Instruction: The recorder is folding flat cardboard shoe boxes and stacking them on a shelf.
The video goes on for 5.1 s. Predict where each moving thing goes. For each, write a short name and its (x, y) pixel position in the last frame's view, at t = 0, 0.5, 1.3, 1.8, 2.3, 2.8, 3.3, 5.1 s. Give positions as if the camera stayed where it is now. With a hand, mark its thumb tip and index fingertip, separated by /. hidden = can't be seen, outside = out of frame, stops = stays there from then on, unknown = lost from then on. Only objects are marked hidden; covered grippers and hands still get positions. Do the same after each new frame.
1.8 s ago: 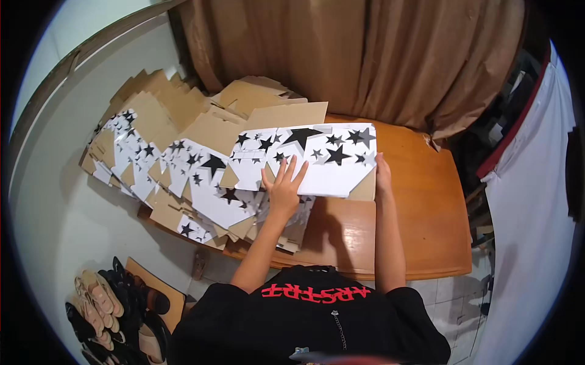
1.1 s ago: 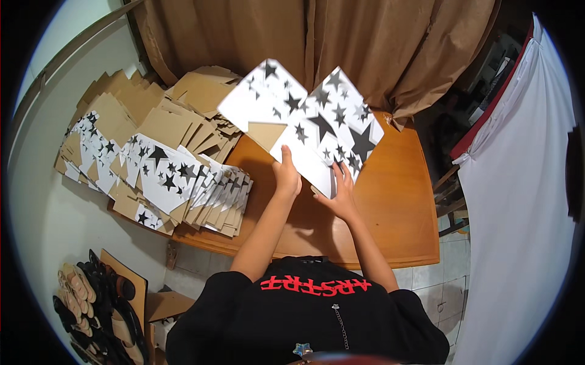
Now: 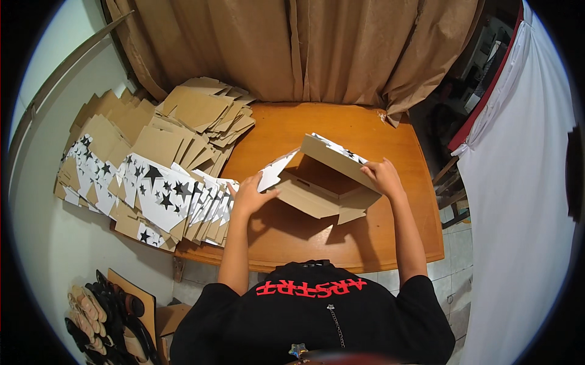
white star-patterned cardboard shoe box: (322, 177) (315, 195) (319, 195) (322, 206) (320, 195) (322, 196) (324, 200) (321, 203)
left hand: (279, 195)/(259, 176) (264, 190)/(268, 183) (268, 209)/(275, 203) (277, 217)/(284, 210) (266, 190)/(264, 186) (307, 223)/(274, 187) (307, 222)/(270, 185) (324, 237)/(311, 198)
right hand: (362, 169)/(366, 171) (343, 171)/(346, 172) (356, 200)/(377, 178) (372, 194)/(382, 190) (364, 194)/(368, 187) (367, 195)/(371, 185) (369, 195)/(370, 176) (345, 201)/(363, 178)

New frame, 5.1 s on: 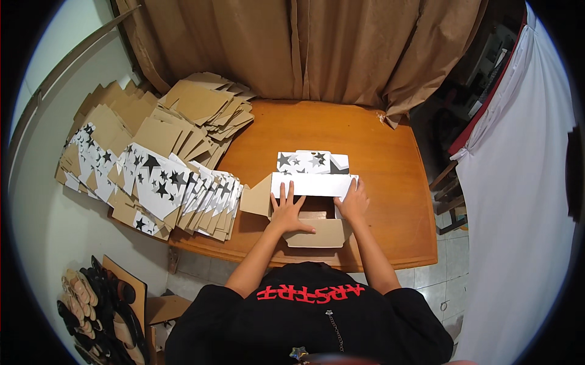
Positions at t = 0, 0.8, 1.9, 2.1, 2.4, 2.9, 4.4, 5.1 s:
white star-patterned cardboard shoe box: (313, 201) (315, 199) (288, 192) (288, 186) (290, 187) (292, 189) (292, 189) (297, 190)
left hand: (313, 234)/(303, 196) (286, 199)/(281, 190) (256, 230)/(266, 206) (263, 208)/(266, 200) (271, 193)/(266, 178) (270, 189)/(261, 173) (269, 214)/(254, 178) (264, 213)/(255, 196)
right hand: (336, 201)/(356, 179) (333, 196)/(355, 179) (310, 187)/(335, 176) (336, 172)/(338, 170) (319, 184)/(333, 180) (312, 191)/(332, 183) (283, 191)/(289, 170) (261, 212)/(254, 176)

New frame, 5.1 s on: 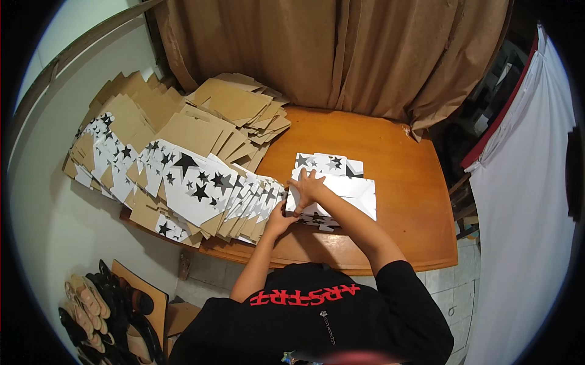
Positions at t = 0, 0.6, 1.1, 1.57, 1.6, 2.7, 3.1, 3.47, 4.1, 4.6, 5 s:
white star-patterned cardboard shoe box: (333, 196) (341, 173) (355, 184) (353, 185) (352, 186) (352, 186) (350, 187) (350, 185) (350, 190) (349, 192) (348, 187)
left hand: (297, 218)/(287, 200) (290, 199)/(296, 200) (309, 193)/(308, 186) (318, 211)/(315, 199) (319, 213)/(317, 201) (320, 204)/(315, 198) (322, 202)/(317, 191) (327, 200)/(315, 184) (326, 203)/(311, 197) (338, 229)/(324, 207) (339, 225)/(335, 203)
right hand: (299, 217)/(289, 180) (373, 183)/(386, 151) (382, 211)/(394, 193) (379, 212)/(391, 197) (378, 212)/(389, 197) (381, 208)/(384, 200) (382, 203)/(389, 193) (381, 163)/(388, 161) (395, 192)/(392, 188) (367, 209)/(380, 197) (363, 203)/(374, 190)

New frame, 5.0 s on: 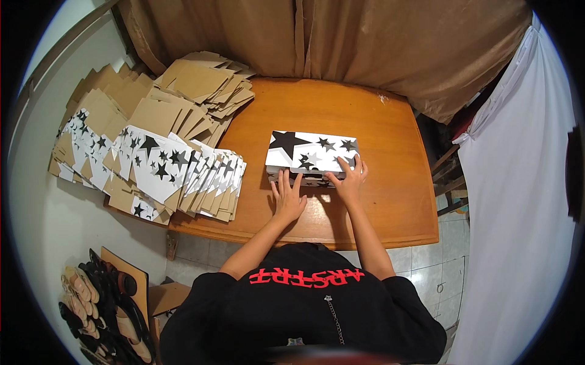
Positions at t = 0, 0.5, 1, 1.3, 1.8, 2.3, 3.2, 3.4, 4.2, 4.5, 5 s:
white star-patterned cardboard shoe box: (312, 157) (312, 155) (313, 155) (314, 155) (313, 155) (314, 156) (312, 156) (308, 160) (296, 179) (291, 169) (106, 281)
left hand: (304, 198)/(298, 175) (298, 188)/(283, 167) (297, 173)/(298, 164) (303, 182)/(301, 168) (307, 181)/(303, 169) (310, 177)/(307, 171) (307, 177)/(305, 172) (303, 175)/(298, 171) (290, 209)/(275, 196) (286, 216)/(262, 191) (163, 345)/(122, 330)
right hand: (328, 175)/(340, 160) (330, 173)/(337, 160) (331, 173)/(339, 160) (331, 175)/(339, 162) (318, 181)/(327, 167) (318, 177)/(323, 170) (328, 168)/(333, 162) (342, 158)/(351, 144) (317, 223)/(323, 189) (305, 227)/(318, 191) (172, 306)/(153, 273)

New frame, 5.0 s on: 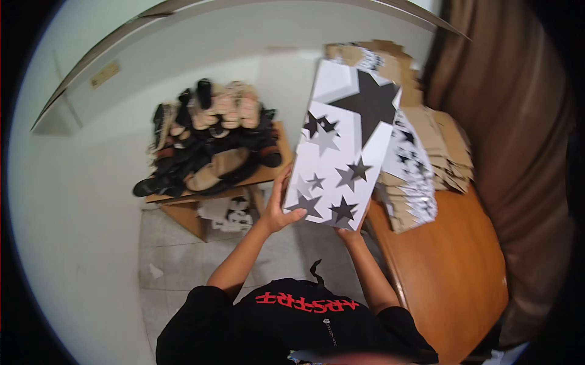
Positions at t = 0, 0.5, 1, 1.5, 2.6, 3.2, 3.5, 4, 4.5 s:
white star-patterned cardboard shoe box: (342, 144) (114, 109) (90, 101) (67, 98) (61, 95) (61, 95) (63, 92) (63, 96) hidden
left hand: (307, 214)/(290, 165) (137, 182)/(107, 152) (105, 135)/(98, 130) (67, 105)/(62, 104) (55, 105)/(51, 105) (61, 99)/(55, 102) (62, 97)/(54, 101) (64, 114)/(62, 111) (171, 137)/(180, 130)
right hand: (329, 212)/(365, 189) (149, 163)/(153, 121) (113, 120)/(104, 101) (76, 92)/(73, 74) (63, 99)/(63, 84) (64, 100)/(64, 95) (65, 105)/(64, 101) (90, 115)/(88, 114) (178, 143)/(182, 134)

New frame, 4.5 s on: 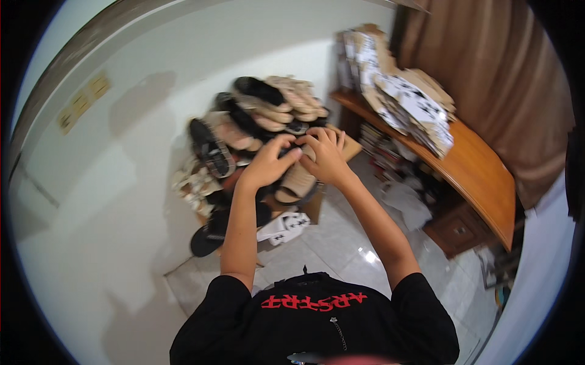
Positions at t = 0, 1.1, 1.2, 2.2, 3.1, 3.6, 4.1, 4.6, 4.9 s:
white star-patterned cardboard shoe box: (413, 102) (413, 102) (413, 102) (412, 101) (426, 65) (468, 116) (464, 158) stops
left hand: (298, 154)/(293, 141) (429, 160)/(422, 156) (429, 160)/(422, 156) (424, 131)/(420, 116) (426, 63)/(422, 60) (443, 109)/(444, 111) (442, 158)/(436, 148) (447, 174)/(444, 159) (451, 158)/(447, 159)
right hand: (301, 159)/(302, 144) (427, 164)/(431, 160) (427, 163)/(431, 160) (447, 150)/(448, 147) (446, 141)/(447, 139) (472, 148)/(475, 152) (470, 186)/(472, 192) (469, 185)/(468, 185) (470, 185)/(471, 186)

